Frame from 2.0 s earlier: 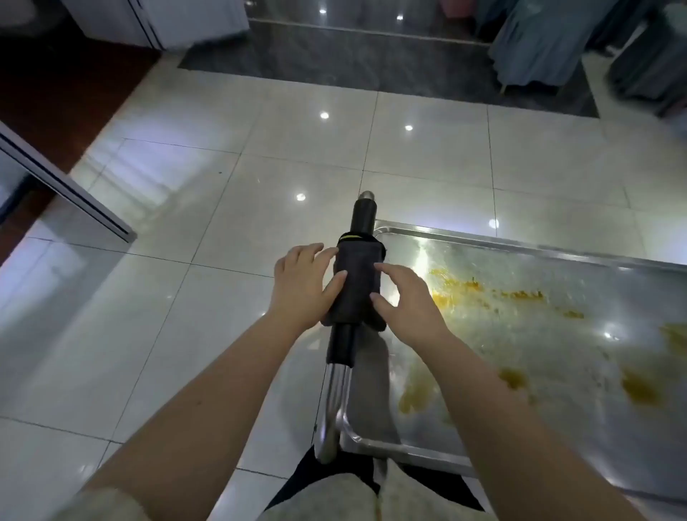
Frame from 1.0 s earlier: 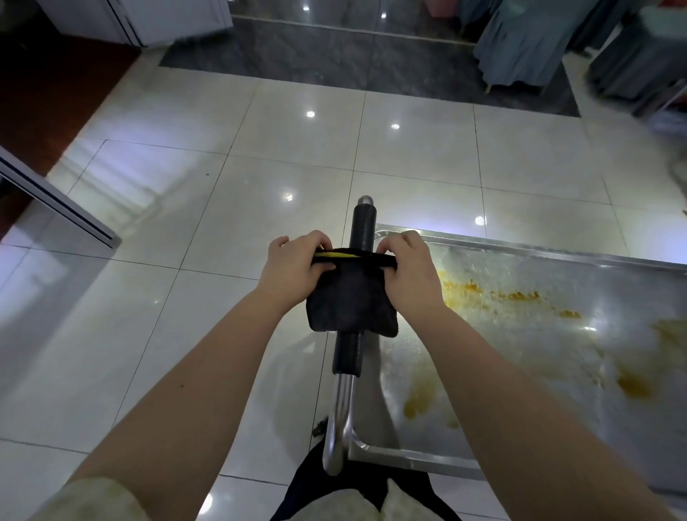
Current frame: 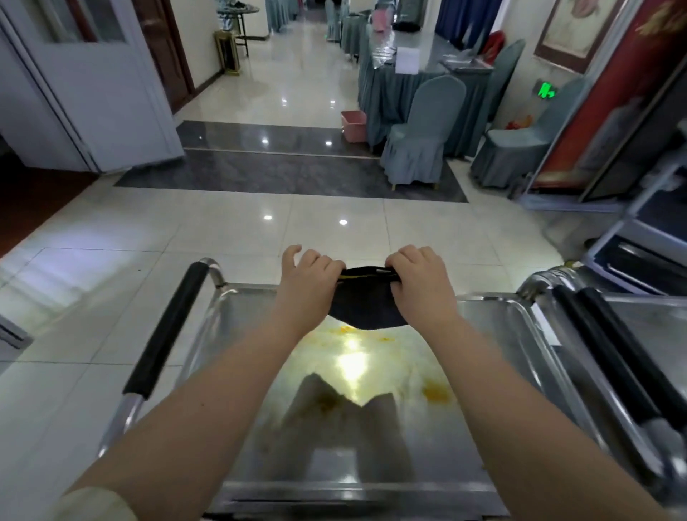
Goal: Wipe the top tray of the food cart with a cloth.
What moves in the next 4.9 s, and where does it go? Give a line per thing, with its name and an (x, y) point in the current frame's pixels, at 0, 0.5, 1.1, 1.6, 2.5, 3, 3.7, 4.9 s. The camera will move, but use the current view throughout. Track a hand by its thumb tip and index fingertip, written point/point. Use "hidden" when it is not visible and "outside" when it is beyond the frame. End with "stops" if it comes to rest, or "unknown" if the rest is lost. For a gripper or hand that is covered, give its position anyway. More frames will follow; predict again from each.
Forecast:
dark gray cloth with yellow lining: (366, 298) (499, 364) (576, 480) (548, 451) (516, 452) (478, 371) (455, 390) (456, 318)
left hand: (320, 281)/(332, 275) (466, 339)/(465, 335) (557, 447)/(555, 444) (478, 435)/(470, 406) (452, 426)/(438, 398) (415, 369)/(413, 345) (405, 350)/(404, 332) (403, 348)/(402, 330)
right hand: (409, 284)/(397, 274) (549, 360)/(527, 335) (634, 472)/(597, 439) (531, 462)/(527, 424) (493, 476)/(485, 434) (454, 378)/(457, 351) (431, 403)/(433, 374) (433, 316)/(440, 298)

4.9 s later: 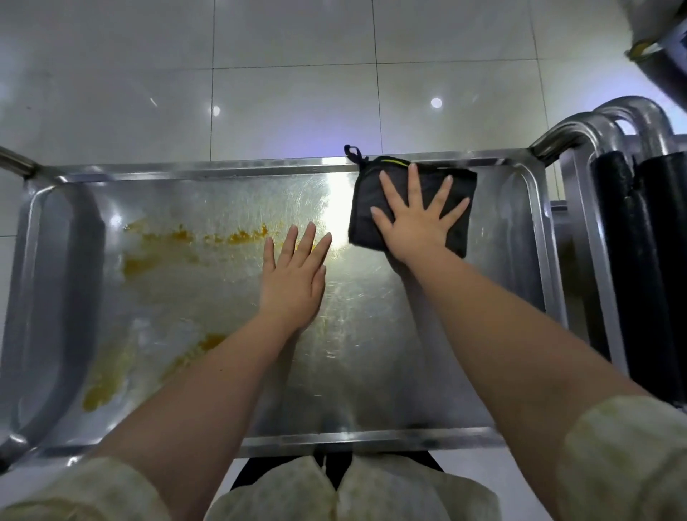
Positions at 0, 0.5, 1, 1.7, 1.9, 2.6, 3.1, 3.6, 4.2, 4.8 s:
dark gray cloth with yellow lining: (411, 207) (433, 374) (442, 208) (482, 227) (492, 205) (470, 333) (452, 336) (380, 336) (372, 332) (516, 326)
left hand: (320, 264)/(323, 232) (351, 241)/(351, 211) (350, 244)/(350, 216) (350, 245)/(348, 216) (352, 245)/(349, 217) (331, 277)/(330, 246) (298, 294)/(299, 261) (299, 295)/(300, 261) (297, 296)/(298, 261) (296, 325)/(294, 292)
right hand: (375, 205)/(391, 171) (394, 389)/(396, 347) (405, 209)/(419, 175) (447, 224)/(462, 189) (455, 204)/(471, 171) (431, 323)/(459, 292) (433, 339)/(429, 301) (350, 346)/(347, 304) (330, 344)/(333, 300) (474, 320)/(488, 282)

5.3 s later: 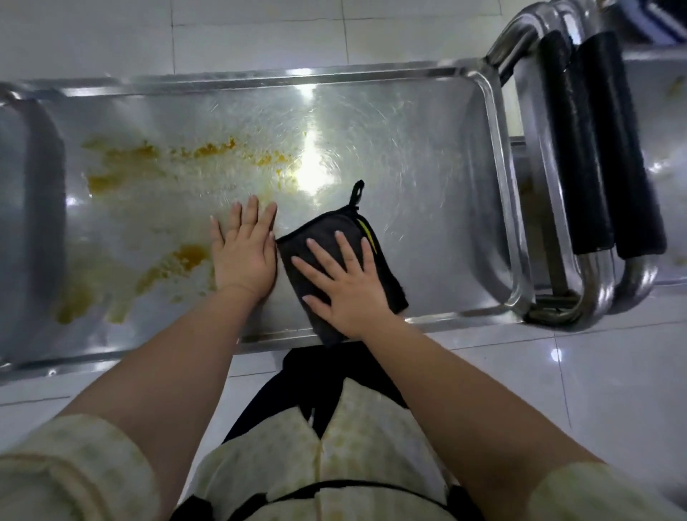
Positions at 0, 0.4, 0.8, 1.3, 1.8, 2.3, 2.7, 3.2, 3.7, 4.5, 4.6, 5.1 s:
dark gray cloth with yellow lining: (341, 274) (497, 263) (310, 264) (484, 191) (313, 202) (491, 159) (285, 163) (472, 131) (291, 124) (273, 149) (274, 149) (328, 112)
left hand: (266, 233)/(268, 202) (271, 233)/(268, 203) (251, 236)/(244, 199) (255, 233)/(247, 198) (247, 188)/(235, 155) (254, 168)/(246, 135) (233, 165)/(221, 129) (239, 162)/(233, 132) (238, 162)/(226, 131) (208, 153)/(199, 119) (180, 150)/(168, 116) (80, 144)/(71, 113)
right hand: (308, 295)/(302, 257) (463, 255)/(482, 226) (272, 280)/(269, 242) (447, 179)/(467, 153) (277, 213)/(273, 178) (459, 146)/(483, 127) (244, 176)/(243, 142) (439, 118)/(462, 96) (256, 133)/(258, 102) (232, 158)/(235, 123) (236, 156)/(240, 121) (298, 105)/(316, 80)

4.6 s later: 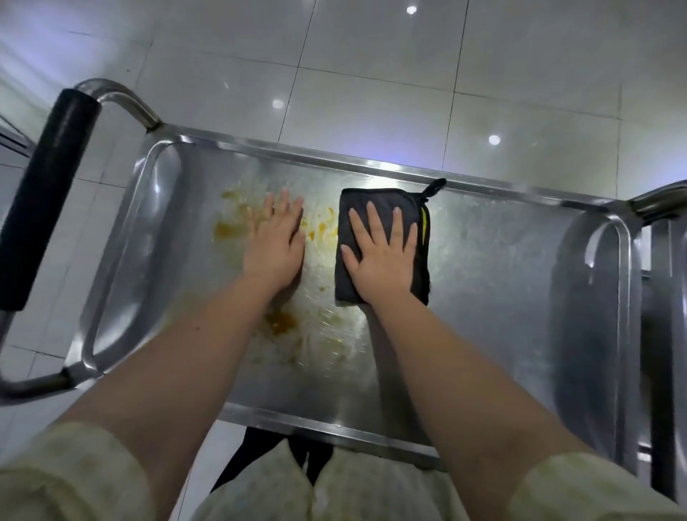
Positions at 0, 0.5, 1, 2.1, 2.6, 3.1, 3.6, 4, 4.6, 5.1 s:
dark gray cloth with yellow lining: (383, 247) (445, 224) (256, 196) (407, 293) (219, 290) (445, 356) (207, 343) (423, 397) (173, 354) (117, 330)
left hand: (299, 229)/(297, 195) (214, 196)/(215, 167) (204, 196)/(212, 168) (213, 198)/(218, 170) (166, 256)/(169, 225) (168, 283)/(173, 251) (162, 283)/(171, 253) (165, 290)/(172, 258) (138, 295)/(146, 265) (164, 336)/(153, 294)
right hand: (346, 246)/(359, 213) (417, 210)/(441, 189) (223, 195)/(237, 168) (379, 279)/(408, 255) (177, 295)/(188, 261) (415, 339)/(443, 314) (163, 356)/(175, 319) (396, 374)/(427, 353) (137, 356)/(148, 320) (236, 329)/(249, 297)

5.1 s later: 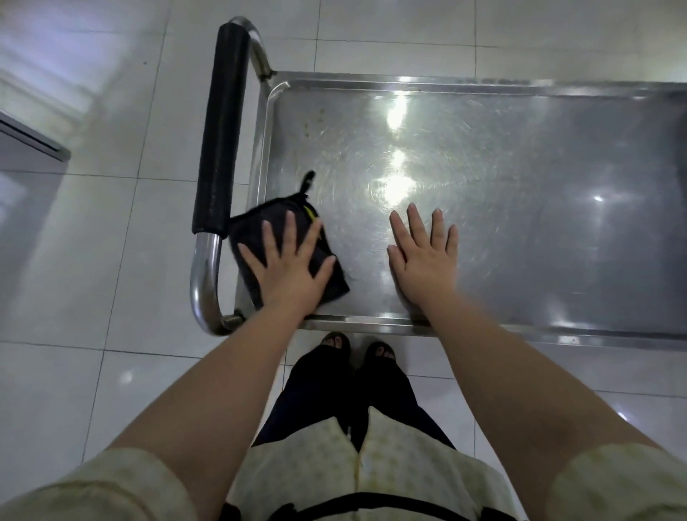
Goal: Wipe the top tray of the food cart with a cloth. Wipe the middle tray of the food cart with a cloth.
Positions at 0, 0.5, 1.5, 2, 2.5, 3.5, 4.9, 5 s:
dark gray cloth with yellow lining: (287, 256) (311, 283) (378, 110) (324, 98) (337, 106) (457, 243) (531, 414) (546, 436)
left hand: (332, 256)/(313, 219) (356, 295)/(347, 255) (412, 131)/(417, 102) (372, 105)/(357, 75) (380, 113)/(367, 81) (438, 246)/(429, 218) (462, 364)/(477, 368) (479, 388)/(492, 388)
right hand: (394, 244)/(399, 214) (391, 239)/(391, 207) (386, 197)/(395, 171) (458, 160)/(477, 131) (461, 161)/(480, 130) (452, 198)/(447, 185) (591, 398)/(637, 411) (599, 426)/(644, 443)

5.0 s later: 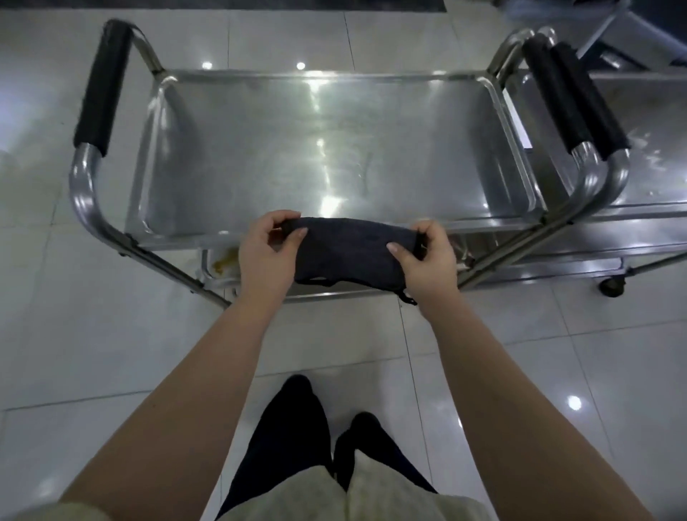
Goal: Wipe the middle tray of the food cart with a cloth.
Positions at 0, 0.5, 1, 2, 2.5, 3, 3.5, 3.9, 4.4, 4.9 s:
dark gray cloth with yellow lining: (352, 254) (398, 318) (427, 275) (400, 239) (391, 227) (449, 227) (382, 219) (434, 206) (448, 203) (361, 212)
left hand: (301, 230)/(299, 214) (357, 302)/(355, 296) (398, 279)/(394, 276) (370, 227)/(366, 210) (366, 227)/(362, 209) (359, 211)/(355, 196) (355, 211)/(351, 195) (357, 211)/(353, 196) (356, 211)/(352, 196) (349, 201)/(348, 191)
right hand: (391, 246)/(407, 237) (432, 308)/(441, 296) (447, 257)/(450, 253) (380, 238)/(380, 221) (371, 225)/(372, 209) (430, 219)/(435, 205) (364, 216)/(363, 202) (416, 198)/(422, 185) (429, 195)/(434, 184) (351, 205)/(350, 191)

